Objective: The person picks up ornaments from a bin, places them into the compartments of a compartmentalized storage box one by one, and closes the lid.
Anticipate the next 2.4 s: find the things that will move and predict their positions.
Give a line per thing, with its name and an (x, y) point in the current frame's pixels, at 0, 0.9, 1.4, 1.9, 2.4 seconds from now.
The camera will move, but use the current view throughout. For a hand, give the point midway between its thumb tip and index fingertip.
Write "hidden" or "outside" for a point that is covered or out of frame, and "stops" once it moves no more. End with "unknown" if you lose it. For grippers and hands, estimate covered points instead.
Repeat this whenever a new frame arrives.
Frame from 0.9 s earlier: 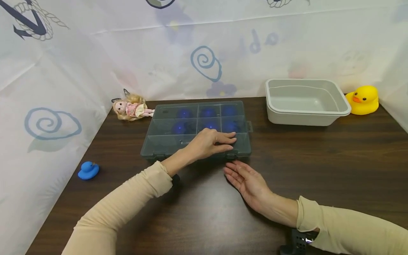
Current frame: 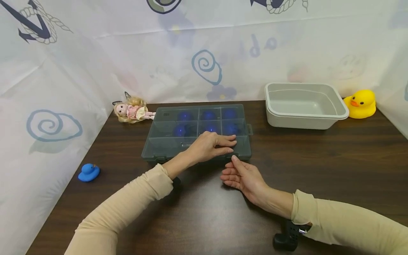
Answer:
left hand: (229, 146) (157, 142) (153, 145) stops
right hand: (223, 161) (199, 171) (168, 171) (163, 169) (159, 170)

